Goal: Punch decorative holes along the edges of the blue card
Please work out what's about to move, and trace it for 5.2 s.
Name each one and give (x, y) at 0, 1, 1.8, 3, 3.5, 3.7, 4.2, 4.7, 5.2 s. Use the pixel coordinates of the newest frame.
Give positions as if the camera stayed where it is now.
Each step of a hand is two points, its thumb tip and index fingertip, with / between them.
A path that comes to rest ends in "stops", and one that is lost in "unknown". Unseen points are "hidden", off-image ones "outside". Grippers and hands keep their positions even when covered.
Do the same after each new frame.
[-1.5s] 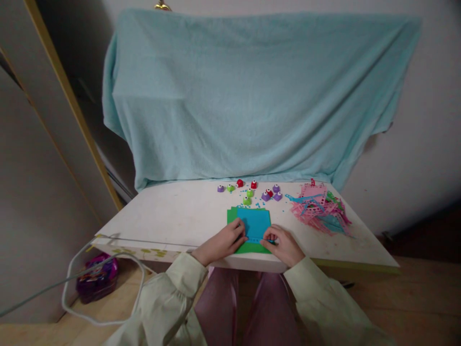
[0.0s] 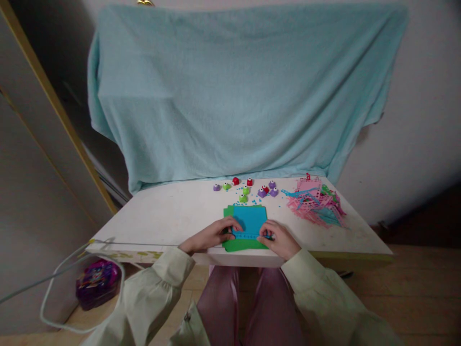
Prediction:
left hand: (236, 238)/(242, 232) (241, 239)/(254, 241) (225, 250)/(239, 239) (232, 254)/(242, 240) (227, 254)/(235, 239) (246, 257)/(253, 239) (236, 256)/(246, 243) (224, 261)/(235, 244) (225, 259)/(235, 243)
right hand: (260, 237)/(262, 238) (260, 238)/(262, 238) (260, 238)/(262, 238) (269, 252)/(259, 242) (274, 255)/(265, 244) (275, 255)/(265, 244) (274, 254)/(267, 243) (262, 256)/(256, 238) (264, 257)/(256, 243)

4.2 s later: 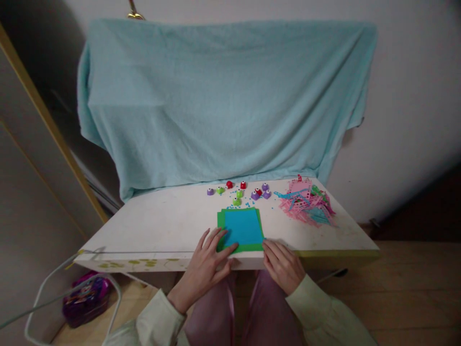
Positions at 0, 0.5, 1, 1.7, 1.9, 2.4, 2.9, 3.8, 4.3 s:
left hand: (230, 260)/(239, 246) (217, 265)/(228, 247) (219, 263)/(228, 247) (239, 260)/(251, 245) (225, 262)/(238, 247) (212, 250)/(220, 244) (225, 236)/(227, 232) (224, 244)/(227, 232) (224, 244)/(227, 231)
right hand: (267, 255)/(260, 245) (255, 258)/(249, 240) (257, 259)/(249, 246) (267, 258)/(257, 245) (268, 257)/(258, 246) (271, 248)/(264, 240) (232, 248)/(231, 238) (226, 246)/(226, 247) (237, 252)/(235, 250)

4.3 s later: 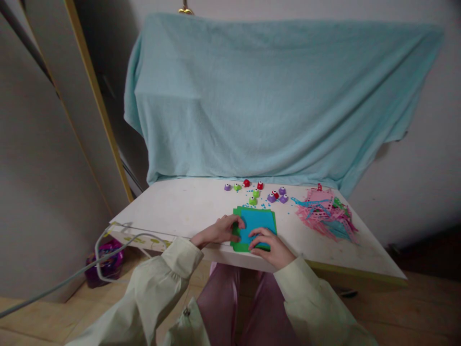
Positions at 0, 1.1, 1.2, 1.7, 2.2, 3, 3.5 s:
perforated blue paper strip: hidden (261, 247) (259, 247) (260, 252) (268, 246) (281, 260) (268, 256)
left hand: (239, 240)/(243, 228) (248, 239)/(243, 230) (249, 237)/(243, 230) (249, 238)/(244, 230) (244, 238)/(263, 231) (242, 241)/(263, 234) (239, 243)/(263, 236)
right hand: (252, 250)/(250, 247) (265, 253)/(257, 245) (266, 251)/(257, 241) (263, 250)/(262, 252) (271, 249)/(263, 243) (282, 254)/(273, 244) (277, 250)/(275, 251)

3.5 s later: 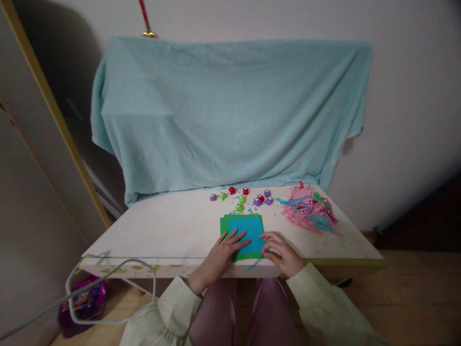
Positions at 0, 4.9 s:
perforated blue paper strip: (257, 261) (287, 221)
left hand: (228, 253)/(251, 241) (231, 222)/(228, 216)

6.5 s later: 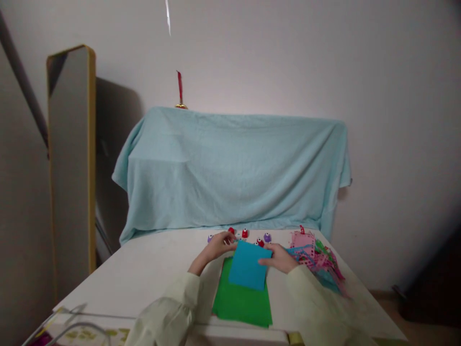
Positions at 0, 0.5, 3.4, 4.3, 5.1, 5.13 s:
blue card: (249, 265) (258, 227) (255, 223) (254, 231) (251, 234) (251, 234)
small green craft punch: hidden (237, 251) hidden (224, 228) stops
left hand: (238, 245)/(236, 241) (241, 256)/(239, 249) (238, 229)/(243, 241) (225, 224)/(229, 220) stops
right hand: (259, 262)/(260, 255) (263, 233)/(263, 230) (240, 256)/(236, 234) (257, 237)/(254, 235) stops

